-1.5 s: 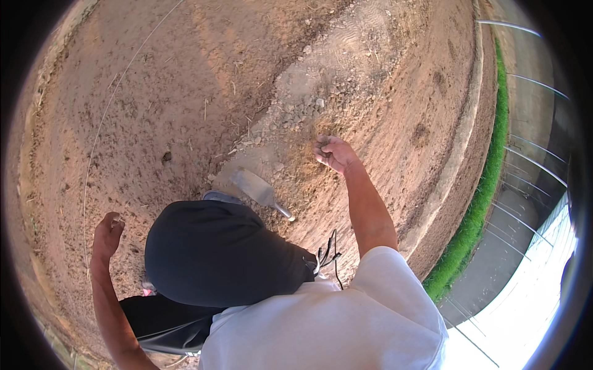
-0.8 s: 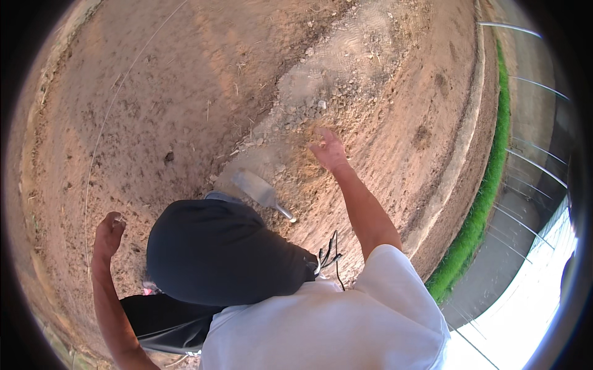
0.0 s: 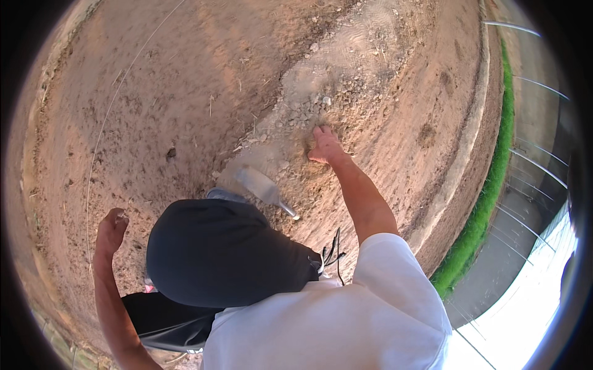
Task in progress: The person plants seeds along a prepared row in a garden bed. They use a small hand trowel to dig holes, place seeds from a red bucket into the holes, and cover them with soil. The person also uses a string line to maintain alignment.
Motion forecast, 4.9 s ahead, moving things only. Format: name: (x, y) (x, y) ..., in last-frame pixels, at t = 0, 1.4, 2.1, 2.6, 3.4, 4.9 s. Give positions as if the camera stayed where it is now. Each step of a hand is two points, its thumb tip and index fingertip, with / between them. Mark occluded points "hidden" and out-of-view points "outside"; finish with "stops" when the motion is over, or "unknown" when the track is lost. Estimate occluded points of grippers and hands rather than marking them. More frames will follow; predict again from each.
handful of brown soil: (320, 140) (323, 150) (320, 131) (333, 138) (336, 138) (321, 133)
right hand: (312, 154)/(316, 131) (318, 150)/(323, 142) (317, 142)/(323, 129) (326, 136)/(327, 130) (336, 134)/(339, 138) (314, 133)/(320, 133)

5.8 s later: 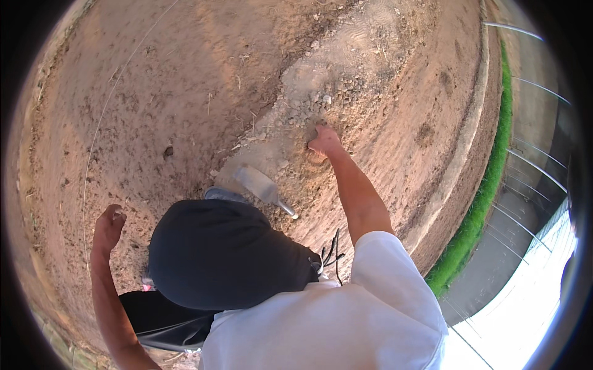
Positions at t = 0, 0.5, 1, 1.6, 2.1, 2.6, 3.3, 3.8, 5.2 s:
handful of brown soil: (316, 135) (327, 135) (319, 135) (330, 136) (323, 128) (325, 127) (319, 132) (319, 131) (319, 136)
right hand: (309, 146)/(316, 130) (323, 139)/(328, 129) (315, 140)/(318, 132) (331, 139)/(327, 132) (319, 135)/(325, 127) (316, 135)/(322, 126) (343, 111)/(346, 109) (314, 135)/(320, 131) (311, 145)/(320, 131)

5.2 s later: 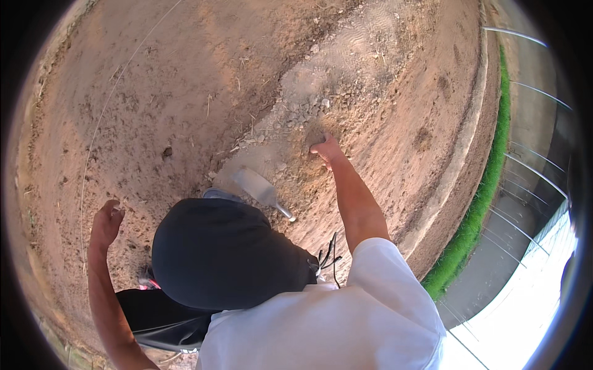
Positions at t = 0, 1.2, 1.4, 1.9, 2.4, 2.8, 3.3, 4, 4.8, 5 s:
handful of brown soil: (317, 140) (322, 142) (328, 139) (321, 140) (315, 141) (326, 139) (321, 137) (325, 141) (313, 127) (317, 129)
right hand: (309, 148)/(318, 134) (318, 138)/(318, 141) (323, 139)/(326, 140) (319, 150)/(325, 129) (313, 149)/(321, 135) (324, 142)/(327, 134) (315, 139)/(317, 135) (320, 141)/(322, 139) (310, 132)/(316, 127) (314, 131)/(320, 130)

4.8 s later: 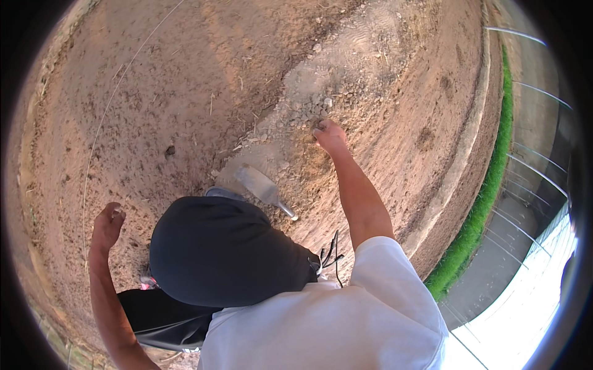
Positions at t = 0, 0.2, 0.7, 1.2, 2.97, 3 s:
handful of brown soil: (319, 126) (322, 128) (332, 134) stops
right hand: (316, 131)/(321, 126) (320, 130)/(325, 130) (329, 134)/(330, 131) (328, 137)/(330, 133) stops

